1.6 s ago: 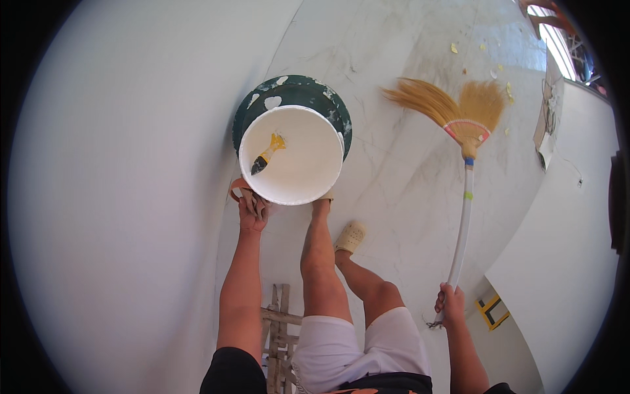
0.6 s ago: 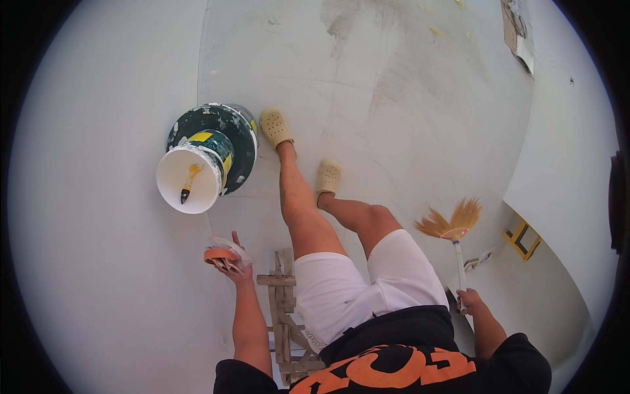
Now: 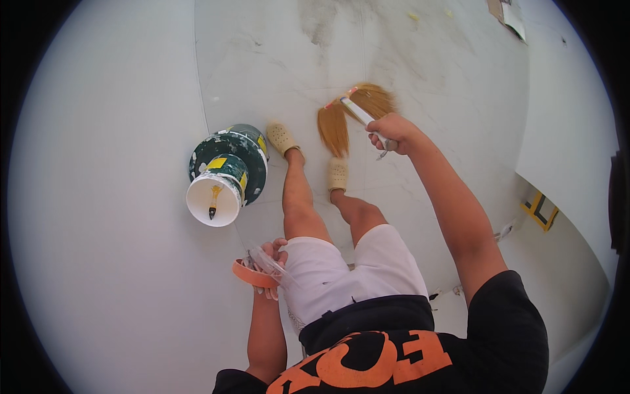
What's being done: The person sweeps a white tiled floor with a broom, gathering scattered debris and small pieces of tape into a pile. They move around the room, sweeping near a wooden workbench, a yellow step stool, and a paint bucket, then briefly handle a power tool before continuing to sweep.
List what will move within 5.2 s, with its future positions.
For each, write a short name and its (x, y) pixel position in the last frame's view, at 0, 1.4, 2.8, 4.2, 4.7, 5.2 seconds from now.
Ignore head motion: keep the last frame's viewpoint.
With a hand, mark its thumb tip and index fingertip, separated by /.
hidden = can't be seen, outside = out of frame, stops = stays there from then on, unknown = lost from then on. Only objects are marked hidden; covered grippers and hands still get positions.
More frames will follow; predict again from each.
straw broom with white handle: (348, 103) (220, 43) (131, 35) (108, 72) (101, 44) (113, 77)
orange tape roll with plastic packaging and scraps: (260, 270) (124, 112) (109, 106) (106, 95) (106, 88) (102, 86)
left hand: (252, 267)/(269, 259) (112, 112)/(130, 105) (104, 112)/(108, 107) (102, 101)/(109, 96) (103, 95)/(106, 89) (97, 93)/(100, 87)
right hand: (369, 130)/(370, 134) (195, 57)/(198, 58) (129, 46)/(131, 46) (113, 61)/(114, 60) (107, 50)/(110, 48) (116, 67)/(119, 67)

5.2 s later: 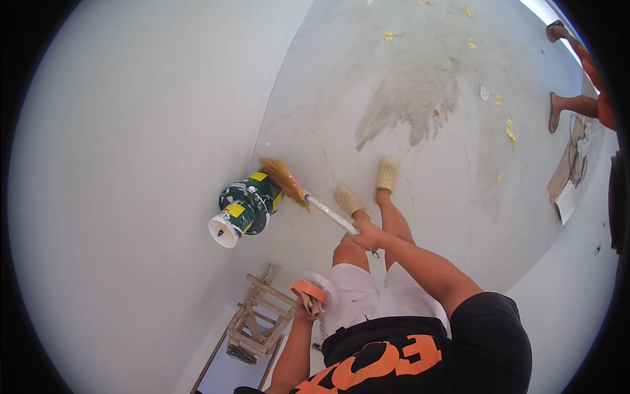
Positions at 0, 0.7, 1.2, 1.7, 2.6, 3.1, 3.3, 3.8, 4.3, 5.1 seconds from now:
straw broom with white handle: (308, 198) outside (332, 180) (439, 97) (511, 115) (485, 169) (484, 175) (446, 225) (447, 13) (498, 83)
orange tape roll with plastic packaging and scraps: (312, 294) (297, 284) (293, 270) (278, 259) hidden hidden hidden outside (281, 23) (315, 33)
left hand: (290, 301)/(308, 298) (278, 288)/(293, 293) (270, 276)/(289, 266) (259, 268)/(277, 249) unknown
right hand: (355, 236)/(352, 226) (442, 75)/(441, 70) (378, 246)/(376, 237) (460, 151)/(457, 149) (473, 235)/(479, 233) (434, 261)/(431, 264) (428, 259)/(424, 263) (407, 255)/(404, 258) (421, 30)/(417, 33) (445, 201)/(464, 192)

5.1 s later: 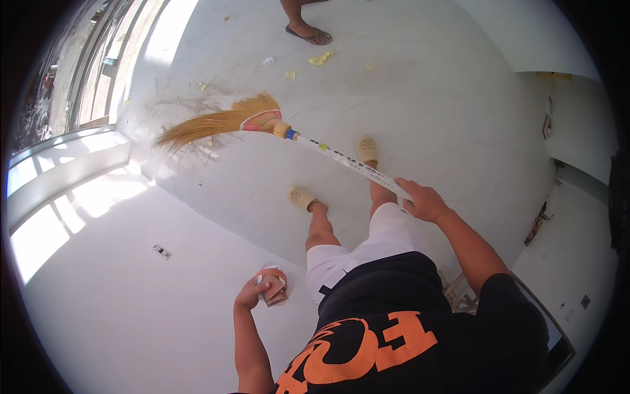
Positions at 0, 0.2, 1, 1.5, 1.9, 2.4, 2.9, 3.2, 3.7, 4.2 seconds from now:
straw broom with white handle: (292, 135) (452, 141) (383, 79) (243, 56) (377, 64) (233, 89) (185, 44) (327, 39) (233, 25) (144, 12)
orange tape roll with plastic packaging and scraps: (273, 286) (304, 314) (337, 300) (357, 291) (348, 280) (335, 280) (307, 257) (303, 248) (287, 232) (270, 200)
left hand: (269, 285)/(272, 274) (306, 311)/(297, 309) (381, 324)/(368, 328) (365, 289)/(355, 295) (355, 276)/(345, 284) (337, 273)/(334, 283) (304, 249)/(305, 260) (299, 237)/(299, 250) (280, 216)/(287, 241) (259, 182)/(272, 218)
right hand: (404, 203)/(398, 180) (486, 229)/(489, 212) (382, 116)/(388, 116) (319, 86)/(312, 72) (434, 110)/(433, 104) (247, 109)/(249, 113) (264, 49)/(262, 39) (406, 67)/(405, 62) (243, 35)/(246, 39) outside

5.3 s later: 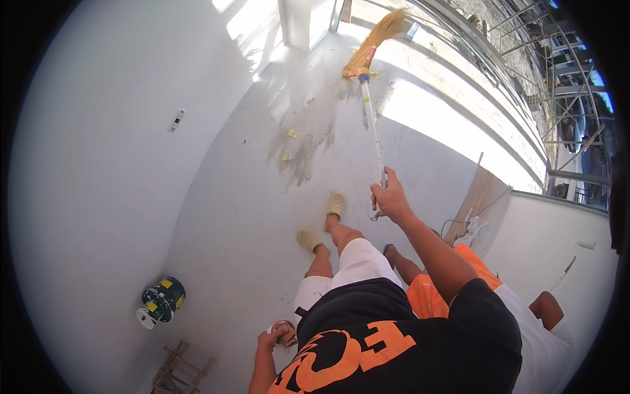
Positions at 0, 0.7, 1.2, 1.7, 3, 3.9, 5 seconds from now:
straw broom with white handle: (364, 80) (267, 253) (355, 99) (411, 42) (202, 218) (277, 96) (379, 36)
orange tape roll with plastic packaging and scraps: (283, 334) (304, 357) (303, 338) (290, 336) (286, 334) (240, 290) (223, 200)
left hand: (286, 331)/(277, 333) (311, 354)/(300, 361) (312, 331)/(300, 342) (297, 326)/(285, 337) (283, 326)/(277, 339) (243, 284)/(234, 290) (233, 191)/(215, 204)
right hand: (373, 184)/(379, 170) (293, 259)/(296, 261) (386, 121)/(386, 124) (421, 77)/(423, 75) (232, 223)/(236, 224) (317, 169)/(315, 164) (380, 73)/(386, 75)

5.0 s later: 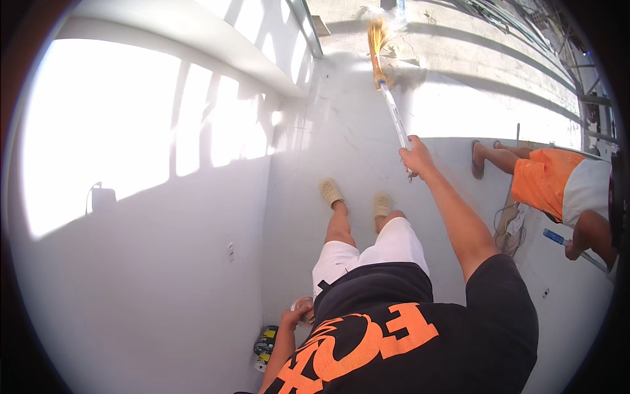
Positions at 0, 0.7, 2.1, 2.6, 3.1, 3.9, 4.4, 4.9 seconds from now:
straw broom with white handle: (383, 86) (324, 140) (464, 53) (476, 125) (474, 82) (462, 23) (401, 63) (474, 81)
orange tape roll with plastic packaging and scraps: (304, 310) (263, 291) (252, 204) (246, 148) (228, 144) (262, 160) (276, 157) (284, 105)
left hand: (310, 307)/(298, 310) (269, 286)/(251, 295) (260, 195)/(231, 202) (255, 147)/(232, 148) (242, 134)/(226, 141) (272, 151)/(260, 165) (288, 155)/(277, 165) (274, 121)/(266, 129)
right hand: (402, 152)/(408, 140) (343, 162)/(345, 165) (454, 84)/(457, 86) (421, 202)/(431, 202) (379, 227)/(376, 231) (459, 79)/(462, 78) (428, 92)/(431, 95) (452, 147)/(457, 152)

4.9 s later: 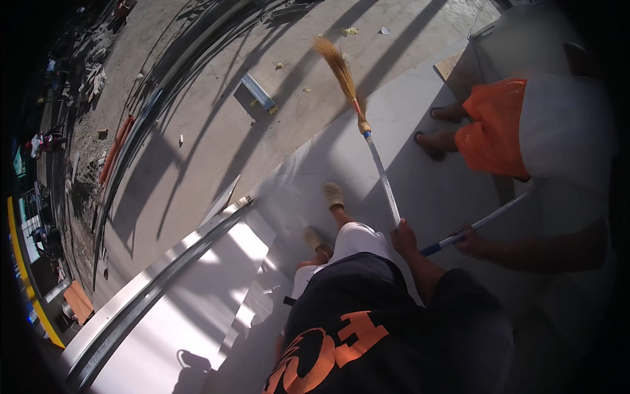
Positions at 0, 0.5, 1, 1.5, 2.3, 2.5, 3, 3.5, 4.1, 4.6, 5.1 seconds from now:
straw broom with white handle: (368, 136) (401, 215) (414, 216) (395, 133) (431, 67) (404, 40) (418, 35) outside (306, 73) (347, 206) (383, 324)
orange tape roll with plastic packaging and scraps: (281, 314) (255, 293) (221, 178) (201, 182) (228, 163) (221, 163) (233, 168) (233, 181) (209, 157) (265, 155) (347, 267)
left hand: (286, 328)/(285, 327) (264, 279)/(263, 276) (232, 175)/(235, 169) (207, 177)/(203, 176) (234, 158)/(223, 171) (227, 155)/(215, 168) (237, 157)/(226, 171) (240, 171)/(233, 178) (217, 156)/(216, 153) (260, 159)/(265, 148) (335, 271)/(346, 267)
right hand: (393, 230)/(400, 223) (384, 269)/(388, 273) (382, 250)/(381, 252) (375, 144)/(372, 145) (411, 75)/(409, 80) (402, 63)/(400, 66) (395, 54)/(400, 57) (341, 49)/(339, 52) (324, 147)/(329, 142) (326, 269)/(329, 262) (330, 351)/(336, 348)

